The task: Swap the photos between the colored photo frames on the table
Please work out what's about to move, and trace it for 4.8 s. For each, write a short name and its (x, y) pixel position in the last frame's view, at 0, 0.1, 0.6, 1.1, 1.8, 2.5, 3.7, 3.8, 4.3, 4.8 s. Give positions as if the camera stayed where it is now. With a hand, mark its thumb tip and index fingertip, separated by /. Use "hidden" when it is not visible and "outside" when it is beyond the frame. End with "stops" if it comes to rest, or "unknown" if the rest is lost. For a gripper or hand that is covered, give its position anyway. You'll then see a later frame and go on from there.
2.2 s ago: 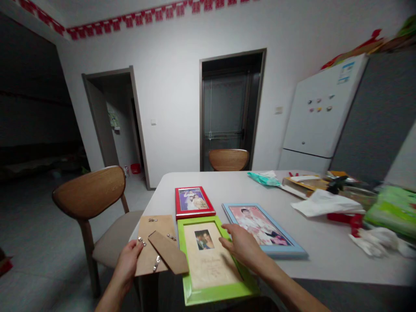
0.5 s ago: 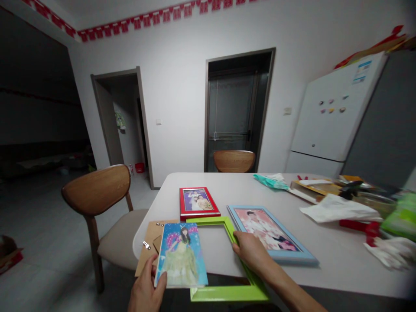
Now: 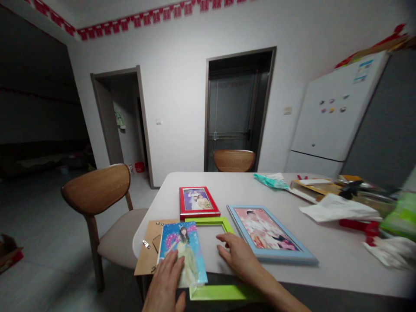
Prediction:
green photo frame: (220, 259) (220, 259) (220, 259) (220, 259) (220, 259) (219, 258) (209, 256) stops
brown backing board with stand: (151, 246) (151, 246) (151, 246) (151, 246) (151, 246) (161, 243) (208, 253) stops
photo of woman in green dress: (182, 254) (183, 253) (185, 230) (223, 250) (217, 255) (217, 253) hidden hidden hidden hidden
left hand: (174, 290)/(184, 259) (176, 287)/(190, 262) (168, 237)/(171, 228) (202, 279)/(200, 256) (202, 301)/(205, 268) (155, 264)/(154, 248) (211, 311)/(209, 277) (212, 310)/(208, 277) (209, 303)/(208, 268) (208, 303)/(207, 265)
right hand: (220, 246)/(216, 238) (217, 251)/(212, 243) (202, 236)/(194, 238) (230, 233)/(221, 225) (222, 234)/(225, 233) (166, 265)/(170, 249) (227, 266)/(219, 257) (226, 256)/(220, 251) (228, 241)/(225, 245) (232, 242)/(226, 242)

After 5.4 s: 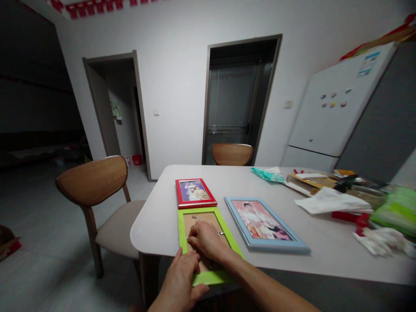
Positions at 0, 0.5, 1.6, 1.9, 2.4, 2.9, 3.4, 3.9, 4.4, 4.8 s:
green photo frame: (205, 244) (207, 244) (204, 243) (205, 243) (205, 243) (224, 236) (257, 214) (263, 220) (263, 220) (262, 213)
brown backing board with stand: (204, 240) (204, 240) (204, 240) (204, 240) (204, 240) (222, 233) hidden hidden hidden hidden
photo of woman in green dress: hidden hidden hidden hidden hidden hidden (256, 211) (262, 218) (263, 219) (262, 211)
left hand: (203, 291)/(202, 261) (203, 294)/(203, 262) (202, 291)/(202, 271) (202, 287)/(203, 268) (204, 290)/(207, 266) (224, 277)/(224, 268) (253, 233)/(241, 212) (253, 248)/(251, 228) (237, 249)/(227, 228) (202, 223)/(199, 206)
right hand: (192, 239)/(190, 238) (195, 221)/(193, 223) (217, 268)/(210, 274) (215, 269)/(210, 274) (223, 265)/(210, 252) (234, 242)/(221, 238) (271, 211)/(264, 204) (281, 214)/(276, 210) (250, 245)/(243, 223) (245, 232)/(238, 220)

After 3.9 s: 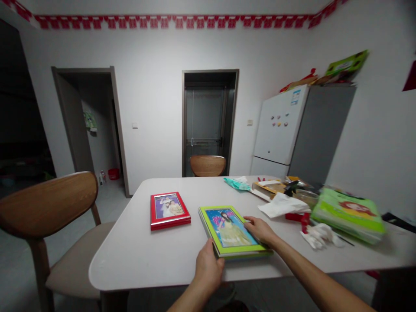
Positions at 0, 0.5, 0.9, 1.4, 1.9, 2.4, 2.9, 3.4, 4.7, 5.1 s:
red photo frame: (169, 208) (169, 208) (169, 208) (170, 215) (173, 228) (181, 266) (178, 265) (178, 265) hidden (178, 265)
left hand: (221, 261)/(219, 240) (206, 265)/(199, 243) (174, 241)/(172, 223) (161, 237)/(163, 229) (173, 236)/(172, 220) (154, 271)/(151, 247) (154, 275)/(150, 248) (153, 276)/(151, 249) unknown
right hand: (246, 222)/(243, 218) (219, 258)/(213, 236) (215, 245)/(210, 233) (185, 213)/(183, 214) (183, 241)/(179, 221) outside/(149, 286) (194, 250)/(189, 250) (187, 243)/(186, 242) (178, 273)/(170, 264) (175, 281)/(171, 275)

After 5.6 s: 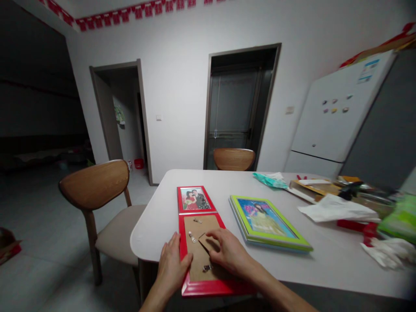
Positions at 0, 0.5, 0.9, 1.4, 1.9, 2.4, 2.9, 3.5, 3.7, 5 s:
red photo frame: (211, 251) (208, 264) (206, 253) (217, 250) (217, 245) (219, 253) (217, 254) (218, 257) (218, 257) (216, 251)
brown backing board with stand: (207, 248) (191, 231) (151, 237) (158, 243) (153, 243) stops
purple wedding photo: hidden hidden (205, 250) (214, 246) (200, 225) (182, 249) (183, 249) (189, 224) (206, 234) (213, 247)
left hand: (188, 253)/(180, 234) (172, 223)/(173, 225) (140, 233)/(140, 233) (161, 239)/(159, 222) (201, 251)/(204, 230) (163, 269)/(159, 251) (177, 286)/(185, 255) (178, 232)/(179, 223) (197, 245)/(195, 232) (175, 286)/(178, 251)
right hand: (214, 250)/(205, 236) (206, 230)/(199, 220) (224, 243)/(222, 230) (231, 232)/(229, 218) (225, 226)/(226, 213) (234, 239)/(228, 232) (231, 242)/(227, 237) (209, 235)/(203, 233) (224, 224)/(219, 222) (218, 228)/(218, 226)

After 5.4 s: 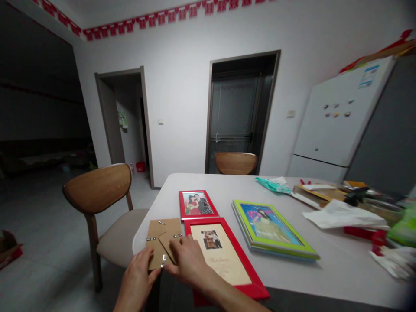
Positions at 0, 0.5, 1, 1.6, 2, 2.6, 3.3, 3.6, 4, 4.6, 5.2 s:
red photo frame: (222, 258) (222, 258) (216, 256) (210, 252) (209, 252) (211, 253) (211, 254) (209, 255) (209, 255) (209, 255) (210, 243)
brown backing board with stand: (164, 244) (207, 252) (216, 253) (209, 250) (209, 250) (209, 250) (209, 250) (209, 250) (209, 250) (208, 253) (209, 241)
left hand: (152, 267)/(154, 251) (201, 281)/(204, 271) outside/(217, 280) (205, 298)/(203, 272) (202, 298)/(200, 267) (202, 298)/(199, 264) (202, 299)/(202, 266) (202, 301)/(202, 271) (202, 302)/(201, 265) (201, 303)/(199, 265) (206, 284)/(208, 266)
right hand: (167, 266)/(172, 250) (232, 265)/(222, 250) (233, 270)/(226, 257) (217, 292)/(212, 286) (222, 263)/(215, 254) (223, 245)/(223, 252) (194, 247)/(192, 251) (194, 248)/(195, 254) (192, 246)/(193, 254) (201, 222)/(201, 223) (231, 223)/(227, 221)

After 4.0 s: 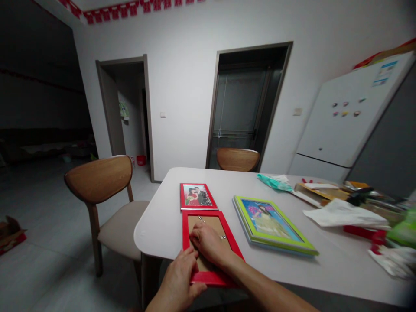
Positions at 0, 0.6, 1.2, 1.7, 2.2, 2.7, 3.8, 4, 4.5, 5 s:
red photo frame: (211, 246) (210, 246) (212, 235) (242, 219) (285, 217) (265, 216) (255, 211) stops
brown backing board with stand: (209, 242) (208, 244) (210, 232) hidden hidden hidden hidden hidden hidden hidden
purple wedding photo: hidden hidden hidden (241, 216) (283, 215) (265, 213) (254, 209) stops
red frame with couple photo: (198, 197) (198, 197) (198, 197) (198, 197) (198, 197) (198, 197) (189, 223) (188, 231) (189, 222) (201, 237)
left hand: (202, 289)/(202, 255) (201, 290)/(200, 255) (206, 273)/(209, 256) (235, 236)/(223, 224) (267, 240)/(265, 238) (255, 246)/(246, 225) (200, 268)/(198, 240) (198, 265)/(204, 246) (191, 231)/(178, 214) (186, 263)/(176, 244)
right hand: (193, 237)/(193, 245) (202, 214)/(202, 215) (233, 217)/(228, 215) (257, 220)/(255, 208) unknown

